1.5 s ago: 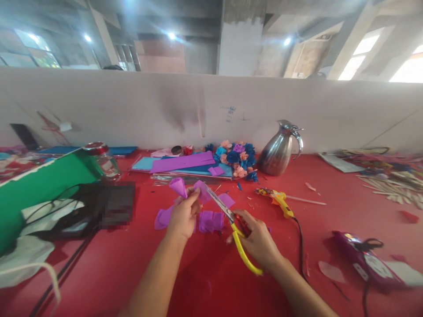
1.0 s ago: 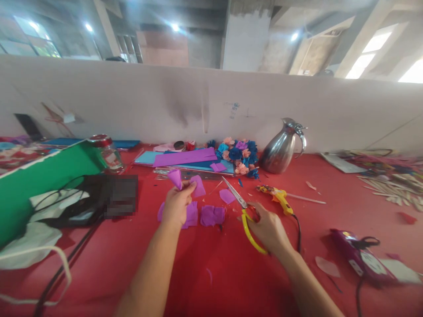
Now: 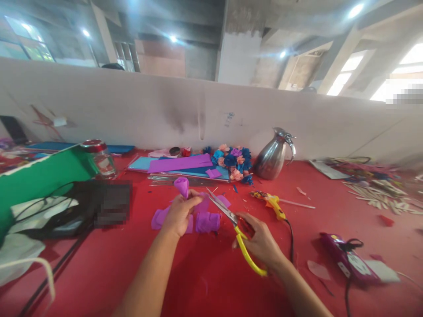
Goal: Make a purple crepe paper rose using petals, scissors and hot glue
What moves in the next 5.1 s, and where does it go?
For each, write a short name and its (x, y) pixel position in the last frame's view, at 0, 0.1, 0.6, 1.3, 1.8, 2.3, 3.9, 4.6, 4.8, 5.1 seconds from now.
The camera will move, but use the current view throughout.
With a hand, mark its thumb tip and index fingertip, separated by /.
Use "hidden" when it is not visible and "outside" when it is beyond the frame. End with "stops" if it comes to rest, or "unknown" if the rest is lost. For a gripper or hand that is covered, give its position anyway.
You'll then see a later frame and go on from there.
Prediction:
purple crepe paper rose: (182, 186) (182, 186) (182, 186) (159, 181) (141, 186) (146, 186) hidden (208, 197) (206, 194) (201, 187)
yellow-handled scissors: (237, 229) (237, 228) (240, 228) (257, 223) stops
purple crepe paper petal: (202, 203) (202, 203) (202, 203) (184, 190) (168, 189) (171, 190) (222, 205) (223, 202) (221, 203) (216, 199)
left hand: (204, 198)/(198, 199) (205, 199)/(198, 199) (206, 198)/(199, 198) (184, 185)/(179, 188) (165, 184)/(160, 188) (170, 185)/(164, 190) unknown
right hand: (235, 238)/(233, 217) (236, 238)/(232, 218) (238, 235)/(234, 220) (234, 226)/(233, 227) (228, 229)/(224, 232) (221, 223)/(216, 224) (224, 205)/(228, 210) (225, 203)/(225, 207) (260, 187)/(256, 193) (275, 206)/(278, 207)

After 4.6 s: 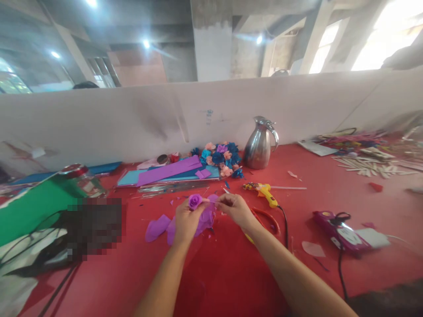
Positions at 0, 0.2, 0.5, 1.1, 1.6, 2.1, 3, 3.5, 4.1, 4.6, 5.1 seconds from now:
purple crepe paper rose: (194, 202) (193, 198) (187, 193) (222, 209) (226, 210) (227, 211) (211, 202) (206, 197) (201, 185) (208, 191) (206, 192)
yellow hot glue gun: (264, 191) (264, 191) (263, 188) (279, 200) (262, 234) (257, 233) (275, 192) stops
purple crepe paper petal: (211, 203) (210, 205) (204, 201) (229, 229) (228, 229) (228, 227) (222, 218) (215, 209) (221, 189) stops
left hand: (207, 203)/(208, 202) (205, 201)/(205, 199) (203, 198)/(200, 198) (226, 223)/(225, 222) (225, 225)/(223, 228) (226, 228)/(225, 228) (219, 217)/(217, 214) (211, 208)/(211, 207) (203, 196)/(206, 201) (213, 200)/(215, 204) (214, 202)/(212, 201)
right hand: (212, 204)/(214, 207) (246, 181)/(244, 187) (268, 196)/(270, 196) (276, 217)/(277, 210) (265, 249)/(264, 244) (259, 248)/(255, 233) (270, 198)/(274, 206) (224, 201)/(219, 200) (223, 187)/(222, 195) (222, 187)/(217, 196) (222, 188)/(215, 195)

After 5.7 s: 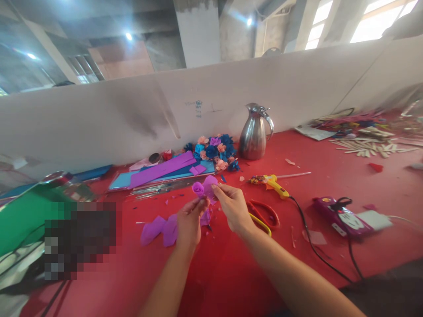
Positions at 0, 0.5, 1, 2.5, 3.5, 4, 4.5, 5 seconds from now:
purple crepe paper rose: (198, 189) (197, 189) (198, 190) (200, 190) (201, 190) (198, 189) (195, 189) (206, 193)
right hand: (213, 186)/(209, 196) (210, 189)/(203, 196) (209, 190)/(202, 195) (207, 199)/(194, 200) (211, 194)/(207, 188) (202, 202)/(198, 197) (202, 200)/(199, 196) (198, 206)/(197, 204)

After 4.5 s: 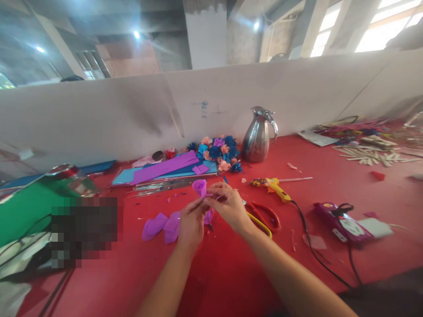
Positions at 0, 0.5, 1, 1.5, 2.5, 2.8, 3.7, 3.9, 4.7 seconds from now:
purple crepe paper rose: (200, 188) (210, 192) (208, 186) (215, 189) (210, 196) (203, 192) (202, 187) (198, 189) (167, 183)
left hand: (210, 201)/(209, 198) (210, 203)/(211, 200) (207, 202)/(207, 199) (210, 204)/(210, 201) (206, 204)/(207, 199) (203, 202)/(204, 198) (206, 201)/(207, 199) (200, 198)/(200, 196) (179, 191)/(175, 189)
right hand: (206, 199)/(203, 194) (202, 204)/(201, 202) (204, 203)/(204, 197) (203, 206)/(205, 200) (203, 206)/(202, 200) (203, 205)/(203, 191) (204, 201)/(202, 198) (208, 198)/(205, 191) (209, 226)/(202, 222)

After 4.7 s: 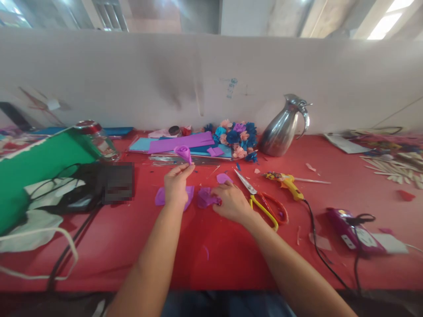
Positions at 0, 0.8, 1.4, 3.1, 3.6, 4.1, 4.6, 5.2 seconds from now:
purple crepe paper rose: (184, 155) (179, 160) (175, 163) (204, 162) (200, 163) (207, 169) stops
yellow hot glue gun: (288, 183) (288, 183) (288, 183) hidden (287, 155) (247, 170) (225, 180) (225, 181)
right hand: (217, 203)/(211, 199) (216, 188)/(216, 193) (187, 203)/(187, 204) unknown

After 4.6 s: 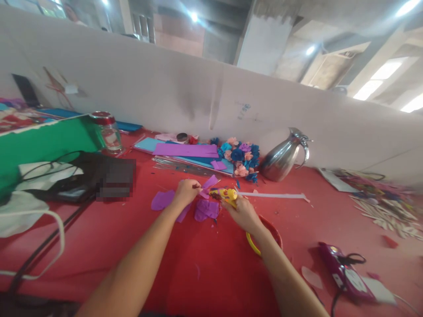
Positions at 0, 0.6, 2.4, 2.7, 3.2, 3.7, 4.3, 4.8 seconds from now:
purple crepe paper rose: (211, 183) (211, 183) (209, 167) (226, 186) (233, 198) (231, 192) (214, 182) (214, 175)
yellow hot glue gun: (227, 195) (228, 196) (281, 200) (285, 204) stops
purple crepe paper petal: (205, 194) (205, 194) (205, 180) (220, 198) (226, 211) (224, 205) (234, 188) (235, 182)
left hand: (201, 190)/(202, 192) (201, 190)/(203, 191) (200, 178)/(200, 179) (218, 192)/(216, 192) (224, 203)/(220, 203) (221, 199)/(219, 200) (216, 191)/(215, 188) (221, 189)/(219, 189)
right hand: (224, 201)/(223, 202) (224, 202)/(223, 199) (275, 198)/(279, 209) (258, 192)/(255, 193) (230, 206)/(229, 210) (226, 200)/(225, 201) (237, 185)/(232, 190) (242, 181)/(234, 181)

